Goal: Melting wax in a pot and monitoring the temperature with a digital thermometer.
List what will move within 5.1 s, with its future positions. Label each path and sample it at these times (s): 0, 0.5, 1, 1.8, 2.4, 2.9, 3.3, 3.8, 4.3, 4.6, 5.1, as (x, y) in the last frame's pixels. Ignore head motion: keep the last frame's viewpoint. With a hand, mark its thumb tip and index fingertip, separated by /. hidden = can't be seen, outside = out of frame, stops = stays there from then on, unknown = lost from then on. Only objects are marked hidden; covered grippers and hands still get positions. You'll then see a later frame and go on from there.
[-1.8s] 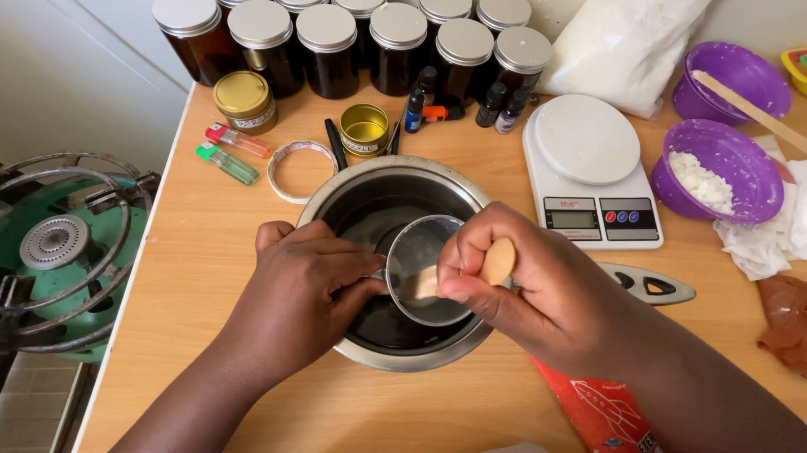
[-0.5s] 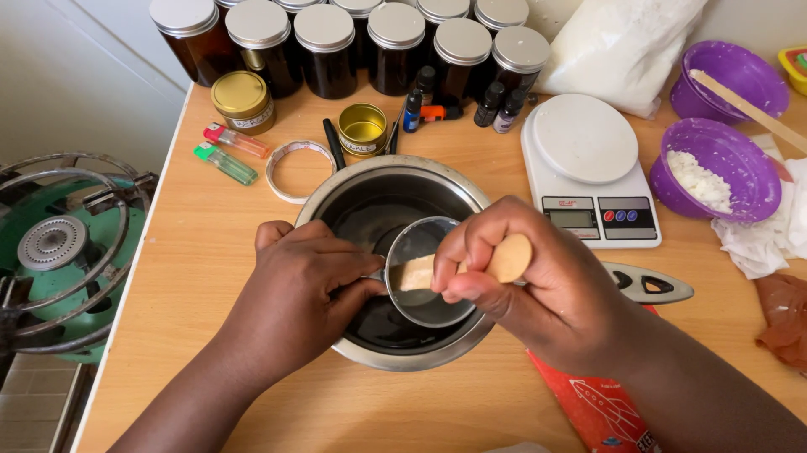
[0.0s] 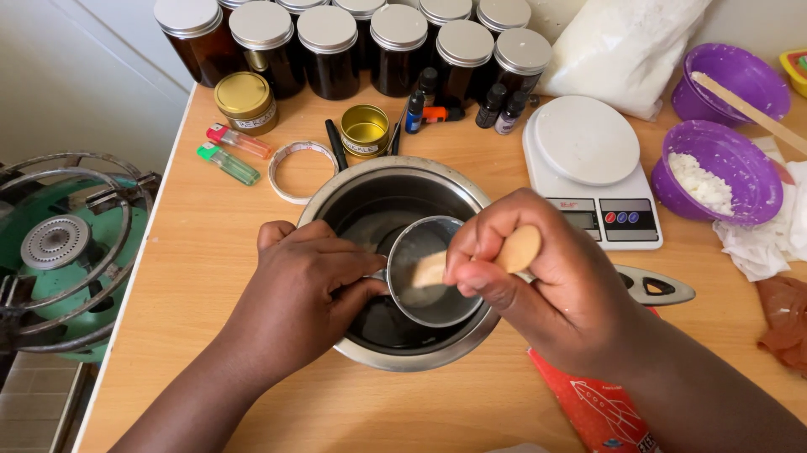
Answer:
wooden stirring stick: (474, 259) (488, 244) (481, 270) (479, 258) (474, 256) (475, 260) (470, 249) (508, 237) (469, 245) (475, 258) (478, 253)
right hand: (471, 270)/(485, 260) (474, 255)/(493, 246) (464, 279)/(479, 276) (470, 259)/(482, 254) (467, 254)/(472, 248) (463, 264)/(474, 258) (471, 262)/(484, 249) (508, 231)/(513, 231) (469, 260)/(482, 248) (456, 259)/(477, 258) (471, 253)/(480, 252)

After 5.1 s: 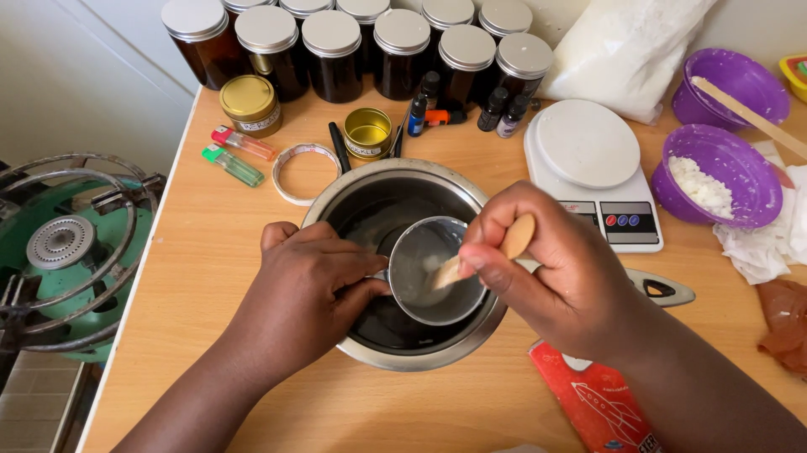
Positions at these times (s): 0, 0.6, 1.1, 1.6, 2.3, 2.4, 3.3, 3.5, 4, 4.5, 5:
wooden stirring stick: (480, 254) (480, 242) (473, 255) (470, 257) (485, 245) (484, 233) (470, 271) (487, 247) (490, 236) (483, 238) (485, 246)
right hand: (474, 254)/(482, 253) (471, 251)/(481, 239) (472, 249)/(475, 254) (467, 263)/(471, 260) (471, 250)/(482, 244) (479, 246)/(491, 233) (466, 281)/(473, 272) (471, 254)/(486, 242) (476, 241)/(493, 233) (472, 243)/(488, 235) (464, 250)/(478, 243)

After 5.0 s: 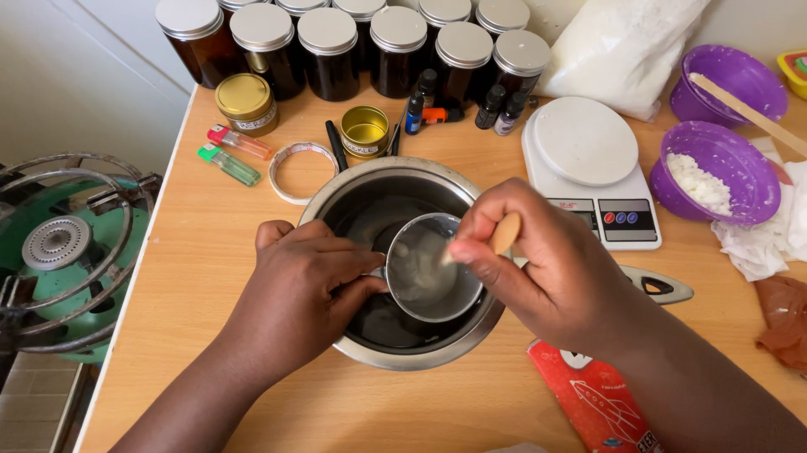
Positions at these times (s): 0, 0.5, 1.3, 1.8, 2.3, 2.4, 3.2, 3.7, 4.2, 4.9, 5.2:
wooden stirring stick: (482, 244) (488, 237) (467, 265) (461, 260) (461, 259) (465, 255) (593, 157) (633, 139) (555, 187) (570, 153) (595, 143)
left hand: (386, 283)/(389, 271) (389, 282)/(390, 271) (389, 283)/(394, 270) (386, 284)/(390, 273) (387, 284)/(391, 274) (387, 283)/(391, 274) (389, 286)/(395, 277) (388, 286)/(392, 275) (387, 284)/(383, 280) (385, 288)/(394, 289) (389, 288)/(395, 285)
right hand: (460, 249)/(475, 242) (477, 237)/(486, 233) (459, 272)/(473, 263) (460, 279)/(470, 263) (474, 262)/(460, 250) (484, 246)/(448, 226) (659, 87)/(631, 101) (773, 63)/(721, 67) (610, 107)/(606, 123) (616, 85)/(637, 95) (647, 67)/(667, 83)

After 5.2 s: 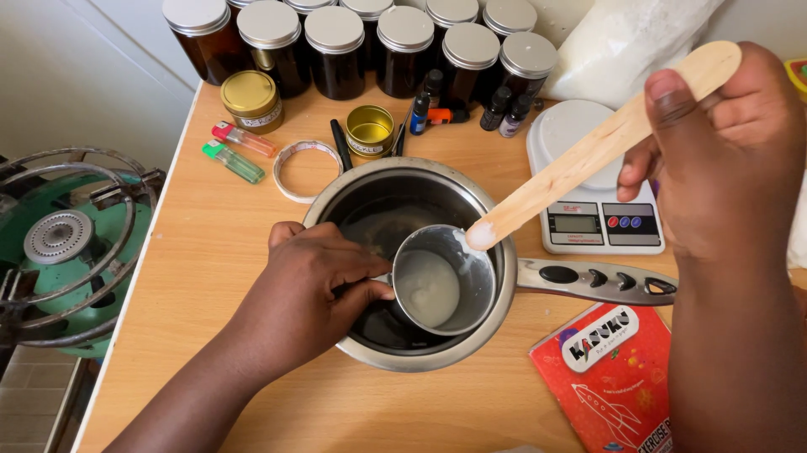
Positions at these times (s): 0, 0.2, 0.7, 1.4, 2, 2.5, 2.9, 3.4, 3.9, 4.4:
small metal cup with handle: (443, 279) (442, 278) (439, 257) (436, 251) (441, 263) (439, 257) (440, 262) (439, 260) (443, 268) (443, 276)
wooden stirring stick: (603, 146) (628, 136) (633, 181) (608, 175) (584, 179) (578, 203) (540, 191) (526, 203) (480, 261) (507, 197)
left hand: (393, 287)/(400, 284) (393, 287)/(391, 289) (394, 277)/(390, 268) (392, 274)/(382, 271) (392, 281)/(391, 274) (393, 278)/(389, 273) (389, 280)/(390, 277) (394, 280)/(390, 277) (395, 284)/(398, 270) (393, 284)/(396, 276)
right hand: (658, 70)/(677, 86) (710, 56)/(709, 71) (707, 160)/(693, 128) (660, 144)/(641, 132) (651, 158)/(619, 147) (604, 163)/(609, 159) (576, 174)/(568, 155) (540, 180)/(537, 169) (505, 260)/(487, 250) (542, 156)/(525, 162)

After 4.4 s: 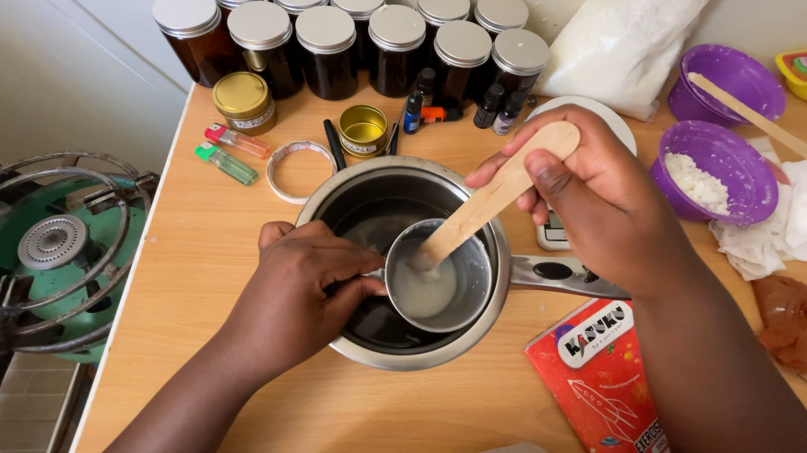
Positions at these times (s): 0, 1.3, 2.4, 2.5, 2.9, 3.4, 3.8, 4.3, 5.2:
small metal cup with handle: (436, 276) (437, 275) (437, 277) (436, 276) (436, 265) (434, 261) (430, 250) (430, 258) (433, 259)
wooden stirring stick: (497, 195) (594, 167) (593, 144) (606, 136) (636, 178) (629, 166) (583, 189) (566, 169) (507, 230)
right hand: (531, 154)/(515, 160) (665, 98)/(632, 92) (652, 68)/(675, 82) (672, 63)/(691, 70) outside/(752, 94) (731, 107)/(686, 102) (633, 149)/(618, 149) (626, 131)/(615, 122) (531, 223)/(510, 208)

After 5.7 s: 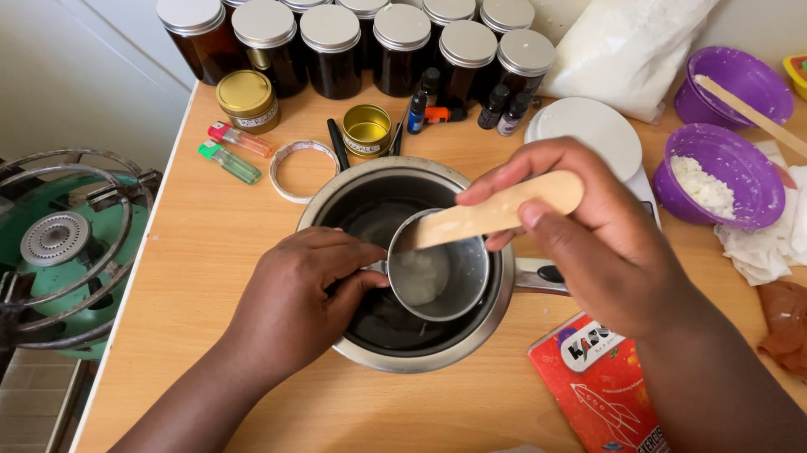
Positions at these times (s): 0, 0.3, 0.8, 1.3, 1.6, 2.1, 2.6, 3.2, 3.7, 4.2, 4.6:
small metal cup with handle: (438, 264) (438, 269) (437, 269) (436, 270) (437, 269) (435, 267) (433, 256) (433, 251) (465, 216) (448, 232) (488, 193)
wooden stirring stick: (492, 214) (502, 228) (501, 228) (480, 245) (502, 239) (482, 239) (502, 201) (511, 286) (625, 270) (576, 264) (667, 197)
left hand: (384, 270)/(387, 265) (380, 271)/(389, 266) (378, 272)/(389, 266) (380, 274)/(389, 265) (378, 271)/(387, 268) (379, 273)/(386, 265) (367, 259)/(379, 255) (370, 256)/(379, 244) (346, 234)/(334, 179) (318, 215)/(320, 174) (313, 212)/(315, 174)
right hand: (527, 208)/(500, 189) (526, 217)/(491, 179) (527, 224)/(492, 198) (504, 249)/(462, 222) (524, 230)/(487, 212) (498, 253)/(459, 222) (511, 216)/(511, 141) (442, 313)/(425, 196) (470, 278)/(486, 146) (452, 297)/(444, 168) (510, 241)/(539, 127)

